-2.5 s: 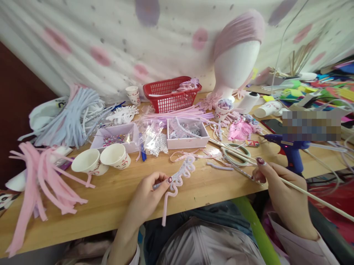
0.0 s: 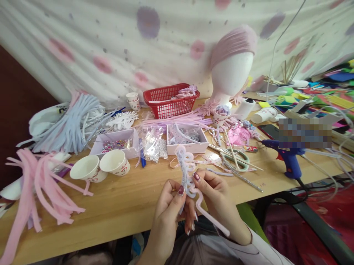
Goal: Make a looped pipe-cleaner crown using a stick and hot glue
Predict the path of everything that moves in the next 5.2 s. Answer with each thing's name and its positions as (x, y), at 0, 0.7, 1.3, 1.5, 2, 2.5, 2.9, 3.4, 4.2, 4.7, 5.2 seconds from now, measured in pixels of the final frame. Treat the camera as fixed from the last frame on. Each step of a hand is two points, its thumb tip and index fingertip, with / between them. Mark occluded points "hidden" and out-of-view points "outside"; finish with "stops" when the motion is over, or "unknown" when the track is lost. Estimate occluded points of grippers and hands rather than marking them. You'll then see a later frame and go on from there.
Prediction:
looped pink and blue pipe-cleaner piece: (186, 174) (186, 177) (179, 175) (179, 175) (184, 175) (183, 178) (178, 175) (179, 174) (175, 182) (175, 182) (172, 181)
left hand: (185, 183)/(182, 196) (192, 186)/(195, 191) (181, 182)/(182, 194) (182, 182)/(183, 194) (187, 186)/(190, 195) (185, 185)/(189, 186) (180, 182)/(182, 195) (184, 183)/(185, 188) (182, 182)/(182, 183) (182, 183)/(182, 183) (181, 182)/(179, 188)
right hand: (193, 175)/(196, 187) (198, 170)/(196, 186) (217, 158)/(219, 178) (213, 159)/(218, 180) (190, 174)/(192, 182) (196, 169)/(191, 175) (214, 160)/(218, 183) (191, 182)/(189, 187) (191, 182)/(187, 184) (189, 181)/(185, 183) (186, 187)/(182, 190)

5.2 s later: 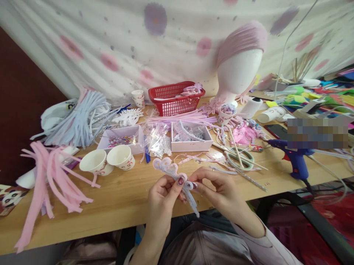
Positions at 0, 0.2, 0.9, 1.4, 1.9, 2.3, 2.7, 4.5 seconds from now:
blue hot glue gun: (295, 154) (295, 154) (295, 154) (295, 154) (295, 154) (295, 154) (295, 154) (296, 211)
left hand: (185, 177)/(183, 184) (185, 175)/(184, 181) (189, 179)/(184, 186) (186, 176)/(184, 180) (187, 181)/(184, 181) (189, 181)/(186, 181) (187, 180)/(188, 180) (182, 175)/(177, 179)
right hand: (190, 182)/(187, 186) (192, 183)/(186, 184) (191, 180)/(192, 179) (191, 179)/(191, 179) (191, 178)/(192, 177) (196, 179)/(193, 175) (197, 181)/(195, 172) (274, 215)/(255, 205)

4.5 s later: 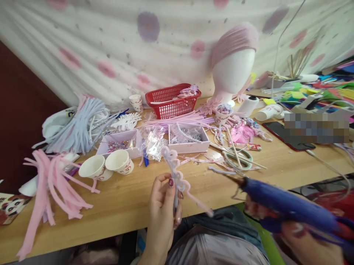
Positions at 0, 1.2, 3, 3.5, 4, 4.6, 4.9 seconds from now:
looped pink and blue pipe-cleaner piece: (177, 174) (186, 173) (187, 176) (187, 172) (189, 168) (187, 168) (186, 168)
blue hot glue gun: (290, 210) (238, 213) (283, 191) (297, 153) (290, 155) stops
left hand: (177, 178)/(174, 181) (180, 190)/(180, 190) (181, 186)/(181, 190) (184, 185)/(181, 183) (189, 186)/(182, 183) (188, 186)/(181, 180) (188, 187)/(184, 183)
right hand: (270, 215)/(252, 205) (215, 216)/(231, 223) (261, 180)/(254, 186) (279, 145)/(281, 159) (271, 189)/(271, 185) (200, 182)/(199, 186) (199, 180)/(198, 187)

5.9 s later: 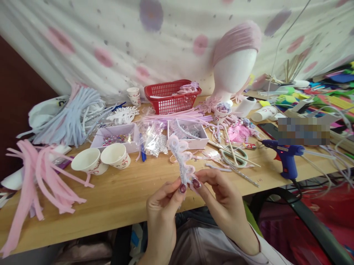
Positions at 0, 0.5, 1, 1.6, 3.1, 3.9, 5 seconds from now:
looped pink and blue pipe-cleaner piece: (183, 163) (183, 163) (183, 162) (183, 163) (184, 162) (186, 159) (188, 155)
left hand: (185, 187)/(180, 182) (185, 186)/(180, 181) (186, 187)/(182, 182) (187, 187)/(183, 183) (192, 183)/(185, 180) (195, 178)/(184, 177) (193, 177)/(185, 173)
right hand: (195, 184)/(194, 177) (198, 182)/(196, 179) (198, 181)/(193, 179) (197, 181)/(192, 177) (196, 181)/(195, 178) (198, 178)/(197, 174) (196, 175)/(196, 171)

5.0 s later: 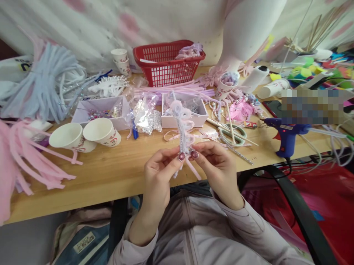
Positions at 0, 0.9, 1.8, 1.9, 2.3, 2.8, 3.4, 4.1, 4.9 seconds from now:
looped pink and blue pipe-cleaner piece: (183, 132) (177, 140) (177, 139) (178, 140) (179, 140) (180, 140) (181, 140) (182, 140) (178, 140)
right hand: (191, 153)/(191, 149) (185, 154)/(185, 153) (187, 155)/(186, 152) (188, 156)/(186, 152) (190, 157)/(187, 152) (190, 159)/(187, 155) (191, 158)/(189, 152) (194, 156)/(190, 151) (189, 156)/(185, 152)

